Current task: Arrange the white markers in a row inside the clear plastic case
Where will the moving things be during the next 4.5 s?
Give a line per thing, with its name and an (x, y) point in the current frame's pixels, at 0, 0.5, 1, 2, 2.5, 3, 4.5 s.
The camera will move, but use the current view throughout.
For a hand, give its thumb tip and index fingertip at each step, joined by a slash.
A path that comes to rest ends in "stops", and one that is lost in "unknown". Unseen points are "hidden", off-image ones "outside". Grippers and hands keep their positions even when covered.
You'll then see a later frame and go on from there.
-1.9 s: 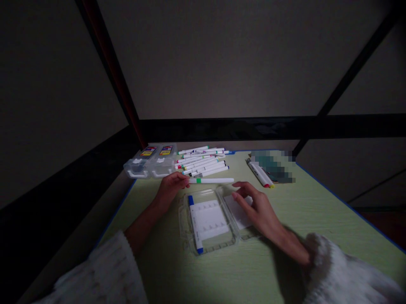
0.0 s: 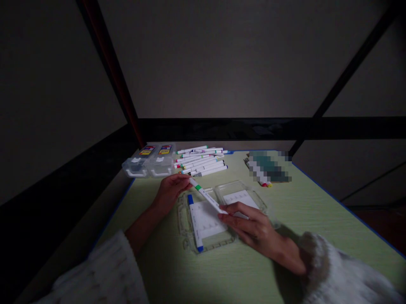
white marker with green band: (207, 197) (205, 209) (201, 215) (201, 219) stops
left hand: (192, 181)/(190, 178) (197, 185)/(196, 186) (195, 189)/(196, 190) (196, 191)/(197, 194) (195, 192)/(197, 195) stops
right hand: (232, 224)/(216, 218) (222, 242)/(209, 236) (212, 247)/(206, 244) (209, 254)/(203, 251) stops

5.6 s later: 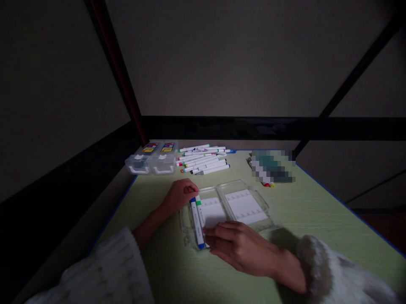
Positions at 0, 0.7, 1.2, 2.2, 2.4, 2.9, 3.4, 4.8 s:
white marker with green band: (202, 219) (203, 219) (208, 220) (211, 217) stops
white marker with dark blue end: (213, 170) (213, 170) (213, 170) (216, 171) (216, 172) (216, 174) (218, 177) (217, 171)
left hand: (196, 194)/(198, 195) (196, 193)/(198, 194) (211, 188)/(215, 183) (212, 179)/(213, 171) (210, 179)/(212, 172) (209, 179)/(209, 178) (208, 179)/(209, 179) (208, 176)/(207, 172)

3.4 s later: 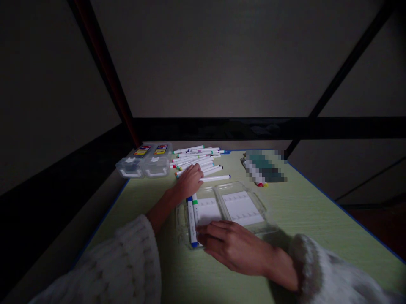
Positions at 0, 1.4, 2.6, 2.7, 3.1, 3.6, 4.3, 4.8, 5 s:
white marker with dark blue end: (211, 179) (209, 172) (218, 189) (217, 191) (215, 196) (213, 197) (209, 204) (208, 212) (207, 213)
left hand: (202, 181)/(203, 181) (200, 178)/(199, 174) (202, 192)/(203, 188) (203, 194)/(204, 190) (204, 196)/(204, 192) (202, 192)/(202, 188) (202, 186)/(199, 181) (205, 186)/(195, 183) (204, 186)/(193, 185)
right hand: (206, 248)/(198, 245) (206, 249)/(198, 243) (227, 212)/(215, 206) (230, 206)/(219, 197) (234, 205)/(220, 198) (229, 208)/(218, 200) (217, 225)/(205, 211) (211, 247)/(202, 220) (208, 248)/(202, 221)

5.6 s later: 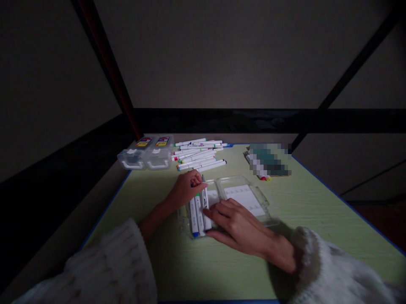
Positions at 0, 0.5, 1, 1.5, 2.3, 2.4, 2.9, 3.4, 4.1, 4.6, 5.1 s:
left hand: (206, 186)/(201, 184) (204, 186)/(202, 185) (204, 187)/(203, 189) (204, 188)/(202, 190) (204, 187)/(201, 191) (204, 187)/(201, 191) (201, 182)/(205, 187) (195, 187)/(205, 186) (195, 185)/(204, 183) (196, 182)/(204, 180) (201, 182)/(206, 180)
right hand: (208, 235)/(202, 214) (208, 235)/(202, 215) (209, 235)/(202, 216) (209, 234)/(201, 217) (209, 235)/(202, 218) (209, 235)/(202, 217) (209, 234)/(202, 216) (208, 234)/(201, 217) (207, 234)/(200, 219) (210, 227)/(200, 220) (218, 219)/(200, 210)

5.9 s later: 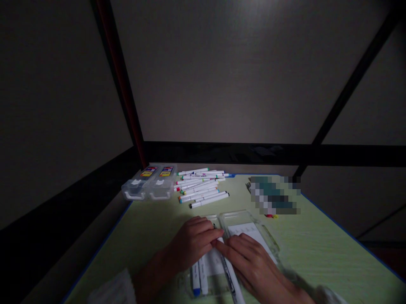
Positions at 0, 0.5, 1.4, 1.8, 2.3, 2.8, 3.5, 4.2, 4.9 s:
white marker with dark blue end: (227, 267) (251, 248) (263, 194) (263, 195) (260, 201) (260, 200) (260, 204) (262, 208) (262, 216)
white marker with black ends: (209, 200) (209, 200) (209, 200) (209, 200) (209, 200) (209, 200) (212, 199) (211, 199) (222, 205)
left hand: (219, 240)/(222, 236) (213, 229)/(216, 214) (208, 225)/(212, 228) (207, 222)/(209, 226) (203, 217)/(206, 221) (192, 207)/(196, 204) (194, 208)/(194, 205) (195, 204)/(194, 205) (202, 210)/(197, 211)
right hand: (229, 254)/(210, 243) (250, 232)/(235, 221) (267, 207)/(273, 214) (268, 212)/(274, 218) (266, 213)/(273, 221) (267, 212)/(273, 221) (267, 212)/(272, 220) (265, 212)/(269, 219) (257, 212)/(250, 195)

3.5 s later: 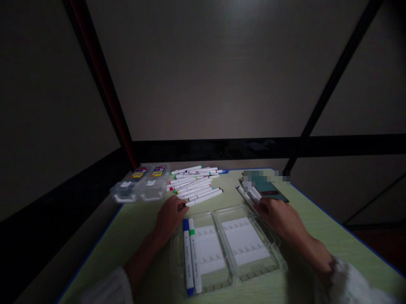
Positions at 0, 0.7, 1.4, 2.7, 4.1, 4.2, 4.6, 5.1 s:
white marker with dark blue end: (249, 200) (250, 204) (247, 213) stops
white marker with black ends: (204, 198) (203, 198) (214, 203) (203, 233) (200, 244) stops
left hand: (186, 208)/(186, 205) (186, 204)/(185, 205) (193, 209)/(188, 211) (189, 203)/(189, 205) (195, 211)/(194, 208) (195, 211)/(193, 208) (197, 215)/(191, 210) (197, 216)/(197, 212)
right hand: (258, 206)/(263, 214) (256, 207)/(260, 213) (248, 208)/(241, 191) (218, 271)/(206, 260) (210, 301)/(197, 291) (210, 303)/(198, 292) outside/(206, 302) outside/(202, 303)

